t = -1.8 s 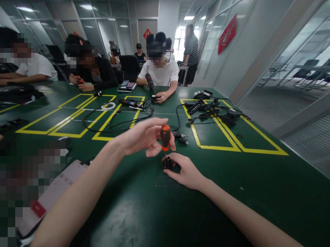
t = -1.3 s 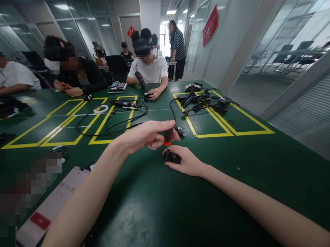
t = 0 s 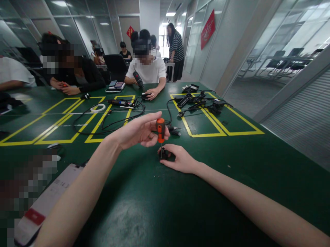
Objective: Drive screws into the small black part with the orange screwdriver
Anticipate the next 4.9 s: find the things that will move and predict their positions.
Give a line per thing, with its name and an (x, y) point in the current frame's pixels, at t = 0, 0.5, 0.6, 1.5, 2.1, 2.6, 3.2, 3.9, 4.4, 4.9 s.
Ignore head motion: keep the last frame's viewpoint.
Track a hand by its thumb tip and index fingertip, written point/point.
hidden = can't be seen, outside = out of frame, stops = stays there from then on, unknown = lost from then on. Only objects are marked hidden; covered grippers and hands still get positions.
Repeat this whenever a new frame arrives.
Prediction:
left hand: (168, 115)/(167, 136) (167, 114)/(169, 133) (166, 114)/(166, 135) (169, 120)/(169, 132) (170, 120)/(169, 133) (167, 116)/(168, 137) (175, 123)/(167, 131) (172, 120)/(173, 127) (170, 117)/(172, 124) (170, 116)/(165, 129)

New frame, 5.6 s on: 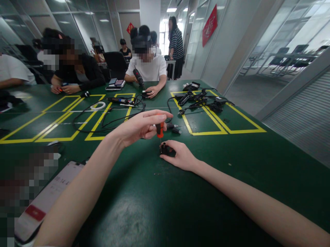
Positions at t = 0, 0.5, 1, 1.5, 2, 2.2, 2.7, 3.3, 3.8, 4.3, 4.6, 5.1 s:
left hand: (171, 117)/(169, 121) (168, 114)/(169, 121) (168, 113)/(167, 123) (166, 110)/(168, 123) (167, 110)/(169, 121) (169, 115)/(170, 118) (167, 113)/(169, 117) (170, 116)/(170, 116) (170, 115)/(167, 122) (168, 107)/(167, 122) (174, 114)/(167, 120) (166, 122)/(165, 116)

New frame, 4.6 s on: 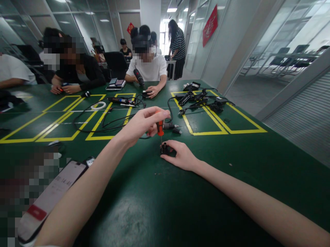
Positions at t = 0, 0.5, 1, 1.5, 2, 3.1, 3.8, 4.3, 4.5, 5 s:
left hand: (175, 114)/(168, 120) (167, 122)/(166, 116) (169, 126)/(171, 114) (167, 129)/(174, 114) (172, 128)/(173, 119) (171, 113)/(170, 118) (170, 112)/(170, 122) (168, 108)/(167, 124) (171, 111)/(172, 123) (166, 110)/(169, 123)

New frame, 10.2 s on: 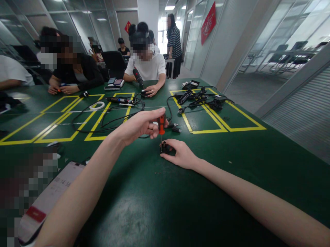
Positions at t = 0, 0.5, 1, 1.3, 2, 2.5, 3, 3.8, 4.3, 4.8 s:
left hand: (170, 108)/(167, 123) (170, 109)/(168, 122) (169, 109)/(167, 122) (167, 106)/(165, 123) (165, 108)/(166, 125) (166, 107)/(165, 124) (163, 105)/(165, 126) (168, 112)/(168, 123) (167, 111)/(167, 122) (166, 108)/(166, 122)

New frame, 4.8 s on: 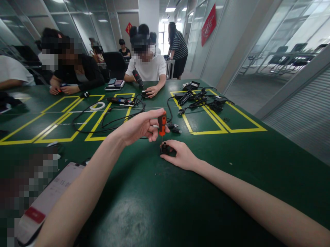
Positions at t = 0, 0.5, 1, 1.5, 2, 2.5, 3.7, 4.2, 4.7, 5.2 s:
orange and black screwdriver: (162, 128) (161, 125) (161, 125) (164, 122) (163, 125) (164, 126) (144, 156) (144, 156) (144, 156) hidden
small black part: (168, 150) (168, 150) (168, 149) (169, 150) (169, 149) (169, 150) (171, 158) (174, 155) (177, 144) (171, 153)
left hand: (167, 109)/(166, 123) (164, 106)/(165, 125) (165, 107)/(165, 123) (177, 117)/(170, 122) (168, 122)/(170, 114) (166, 128)/(175, 115) (165, 158)/(167, 152) (157, 155)/(166, 150) (157, 138)/(156, 139) (156, 135)/(154, 138)
right hand: (161, 156)/(160, 148) (161, 156)/(160, 148) (161, 156)/(160, 149) (162, 155)/(161, 149) (162, 156)/(162, 149) (162, 155)/(162, 149) (166, 161)/(165, 162) (169, 162)/(171, 161) (172, 152)/(171, 147) (168, 158)/(164, 146)

